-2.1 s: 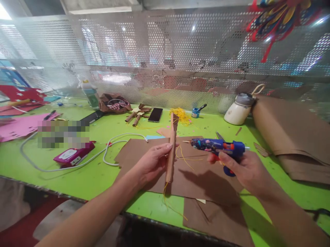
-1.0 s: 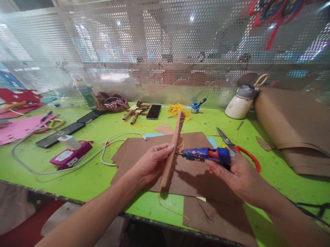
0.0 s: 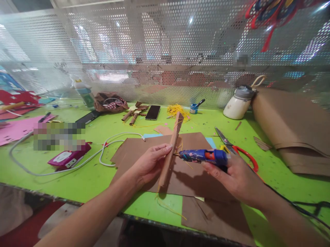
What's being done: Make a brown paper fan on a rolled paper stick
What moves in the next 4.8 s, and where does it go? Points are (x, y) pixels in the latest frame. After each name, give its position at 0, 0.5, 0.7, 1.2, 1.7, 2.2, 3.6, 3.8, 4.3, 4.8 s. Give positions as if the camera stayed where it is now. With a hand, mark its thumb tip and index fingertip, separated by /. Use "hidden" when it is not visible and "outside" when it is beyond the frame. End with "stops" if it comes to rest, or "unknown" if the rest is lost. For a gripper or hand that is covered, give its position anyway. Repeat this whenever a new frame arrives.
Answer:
brown paper fan on rolled stick with yellow string: (171, 151) (169, 147) (168, 144) (168, 144) (167, 146) (169, 147) (163, 142) (163, 141) (164, 143) (159, 147)
blue hot glue gun: (208, 158) (214, 151) (215, 147) (213, 146) (213, 146) (206, 142) (207, 148) stops
left hand: (172, 149)/(175, 150) (170, 146)/(172, 147) (169, 145)/(170, 146) (171, 146)/(172, 147) (170, 147)/(171, 147) (170, 149)/(172, 149) (165, 145)/(169, 151) (165, 145)/(170, 153) (166, 146)/(171, 147) (161, 140)/(164, 144)
right hand: (204, 164)/(202, 165) (209, 158)/(209, 164) (210, 153)/(211, 159) (207, 152)/(206, 156) (208, 149)/(208, 146) (205, 146)/(205, 138) (169, 179)/(171, 188) (171, 179)/(171, 187) (171, 179)/(174, 187) (169, 182)/(174, 192)

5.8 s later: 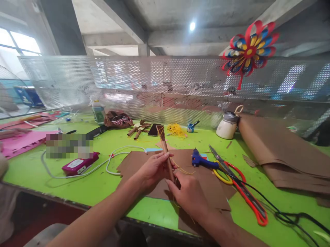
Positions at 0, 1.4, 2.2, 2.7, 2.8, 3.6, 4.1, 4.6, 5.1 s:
brown paper fan on rolled stick with yellow string: (167, 156) outside outside outside outside outside outside outside outside
left hand: (170, 155)/(173, 156) outside outside outside outside outside outside outside outside
right hand: (169, 181)/(172, 182) (219, 123)/(219, 122) (192, 212)/(186, 200) (215, 148)/(213, 140) (228, 153)/(222, 143) (211, 208)/(211, 203) (238, 224)/(242, 236) outside unknown

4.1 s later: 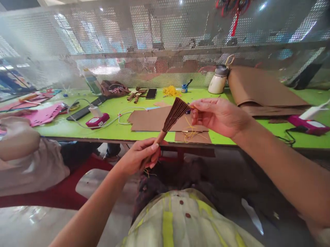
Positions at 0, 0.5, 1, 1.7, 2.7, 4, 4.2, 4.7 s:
brown paper fan on rolled stick with yellow string: (161, 136) (163, 137) (154, 141) (145, 119) (157, 101) (157, 106) (157, 106) (156, 103)
left hand: (158, 148)/(166, 145) (158, 150)/(168, 147) (150, 154)/(162, 151) (146, 128)/(146, 126) (162, 100)/(164, 101) (160, 106)/(168, 109) (159, 107)/(168, 108) (158, 104)/(166, 101)
right hand: (192, 105)/(194, 110) (192, 108)/(194, 115) (190, 104)/(193, 107) (158, 93)/(161, 101) (164, 126)/(158, 127) (182, 70)/(180, 77) (186, 71)/(184, 78) (162, 112)/(160, 118)

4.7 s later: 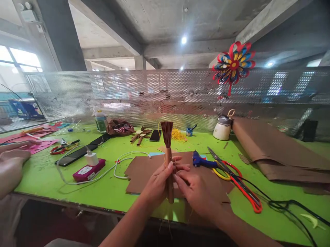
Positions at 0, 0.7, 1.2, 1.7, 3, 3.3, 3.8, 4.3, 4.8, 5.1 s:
brown paper fan on rolled stick with yellow string: (169, 162) (168, 147) (162, 149) (166, 164) (167, 172) stops
brown paper strip: hidden hidden hidden hidden hidden hidden hidden (200, 191) (200, 191) (208, 193)
left hand: (172, 165)/(181, 159) (177, 151)/(177, 152) (172, 149)/(169, 155) (157, 177)/(157, 171) (175, 174)/(173, 176) (175, 176)/(177, 174) (178, 175)/(176, 166) (173, 165)/(172, 168) (177, 178)/(175, 173) (177, 178)/(175, 171)
right hand: (177, 176)/(174, 185) (172, 183)/(172, 152) (171, 177)/(175, 187) (186, 184)/(189, 196) (208, 167)/(208, 170) (216, 184)/(213, 181) (217, 212)/(215, 211) (214, 212)/(215, 213) (218, 200)/(216, 204) (233, 198)/(228, 196)

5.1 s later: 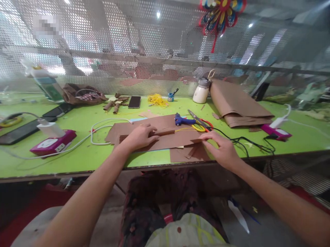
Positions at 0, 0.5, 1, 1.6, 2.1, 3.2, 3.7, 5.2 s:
brown paper strip: (186, 142) (205, 129) (177, 123) (180, 125) (176, 146) (178, 142) (174, 145) (160, 146)
left hand: (159, 137)/(157, 132) (157, 140)/(156, 131) (152, 142)/(153, 132) (151, 140)/(155, 133) (153, 140)/(155, 136) (152, 136)/(149, 140) (154, 138)/(152, 142) (152, 137)/(154, 137)
right hand: (205, 141)/(201, 140) (189, 108)/(190, 107) (167, 107)/(170, 107) (189, 112)/(192, 113) (197, 147)/(204, 153) (195, 148)/(191, 140) (180, 156)/(174, 147) (172, 138)/(169, 131)

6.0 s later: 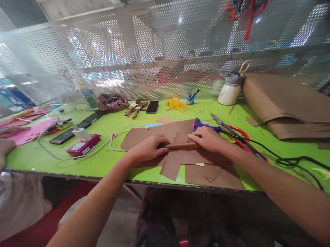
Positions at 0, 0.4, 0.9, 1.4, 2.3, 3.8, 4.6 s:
left hand: (168, 150)/(171, 148) (168, 155)/(169, 153) (167, 152)/(167, 153) (168, 153)/(169, 154) (167, 151)/(168, 153) (167, 150)/(167, 151) (166, 151)/(165, 154)
right hand: (190, 135)/(193, 142) (181, 135)/(185, 142) (186, 157)/(185, 158) (177, 151)/(178, 155) (184, 150)/(186, 156) (201, 138)/(207, 143) (195, 145)/(194, 150)

